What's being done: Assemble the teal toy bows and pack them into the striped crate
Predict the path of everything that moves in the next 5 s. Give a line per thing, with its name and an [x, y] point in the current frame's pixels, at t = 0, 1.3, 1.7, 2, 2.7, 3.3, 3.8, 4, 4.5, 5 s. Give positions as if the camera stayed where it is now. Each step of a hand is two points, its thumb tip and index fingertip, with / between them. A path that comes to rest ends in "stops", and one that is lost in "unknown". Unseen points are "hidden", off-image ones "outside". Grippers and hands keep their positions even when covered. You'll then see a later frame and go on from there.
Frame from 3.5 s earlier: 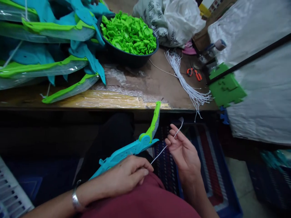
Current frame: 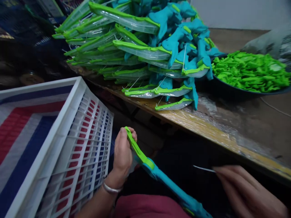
teal and green toy bow: [184, 199] [185, 184] [203, 188] [201, 188] [203, 186] [205, 184] [174, 190] [177, 190] [214, 183] [187, 184]
white bow string: hidden [128, 165] [134, 163] [205, 180] [217, 180] [207, 168] [211, 172] [208, 172] [219, 170] [238, 180]
left hand: [122, 127]/[132, 131] [117, 157]/[130, 165] [131, 156]/[135, 148] [132, 158]/[136, 154] unknown

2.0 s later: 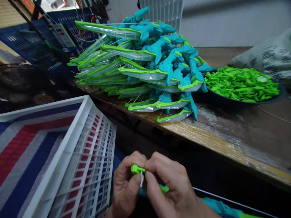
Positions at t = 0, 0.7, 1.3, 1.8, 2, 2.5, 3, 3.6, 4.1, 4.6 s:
teal and green toy bow: [209, 205] [212, 202] [213, 201] [183, 210] [186, 209] [222, 199] [196, 201] [229, 215] [236, 213] outside
white bow string: [211, 195] [220, 194] [213, 183] [216, 187] [214, 186] [225, 184] [244, 194] [247, 200] [242, 200] [242, 200]
right hand: [151, 172]/[144, 182] [149, 166]/[150, 178] [143, 184]/[142, 178] [150, 170]/[143, 169] [150, 170]/[145, 170] [162, 163]/[161, 169] [166, 160]/[168, 167] [173, 163]/[171, 168] [175, 166]/[167, 168] [175, 168]/[171, 172]

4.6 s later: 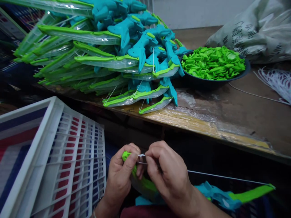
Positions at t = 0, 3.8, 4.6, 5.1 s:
teal and green toy bow: hidden hidden [198, 129] [189, 139]
right hand: [149, 158]/[146, 164] [195, 150]/[197, 155] unknown

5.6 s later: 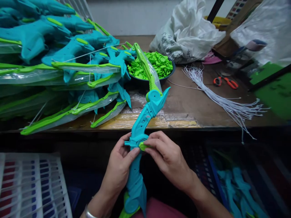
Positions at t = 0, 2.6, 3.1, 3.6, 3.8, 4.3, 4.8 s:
teal and green toy bow: [136, 143] hidden hidden hidden [97, 128] [111, 142] [121, 166]
small green plastic cap: hidden hidden hidden hidden hidden [120, 148] [127, 164]
right hand: [147, 148]/[142, 147] [154, 70]/[153, 71] [156, 74]/[154, 73] [168, 82]/[168, 83] [165, 77]/[165, 77] [129, 152]/[121, 157] [128, 168]/[124, 168]

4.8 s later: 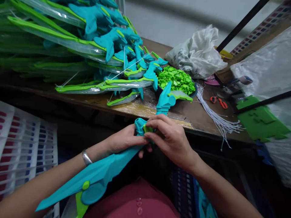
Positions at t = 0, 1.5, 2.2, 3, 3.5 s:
teal and green toy bow: [141, 130] [140, 146] [146, 153] [139, 162] [141, 164]
small green plastic cap: [148, 128] [145, 150] [148, 154] [139, 163] [143, 158]
left hand: [154, 142]/[152, 139] [150, 151]/[145, 150] [153, 153]/[149, 166] [142, 170]/[136, 168] [135, 179]/[149, 162]
right hand: [147, 131]/[146, 130] [145, 144]/[141, 142] [150, 163]/[148, 149] [139, 166]/[143, 160] [146, 171]/[143, 166]

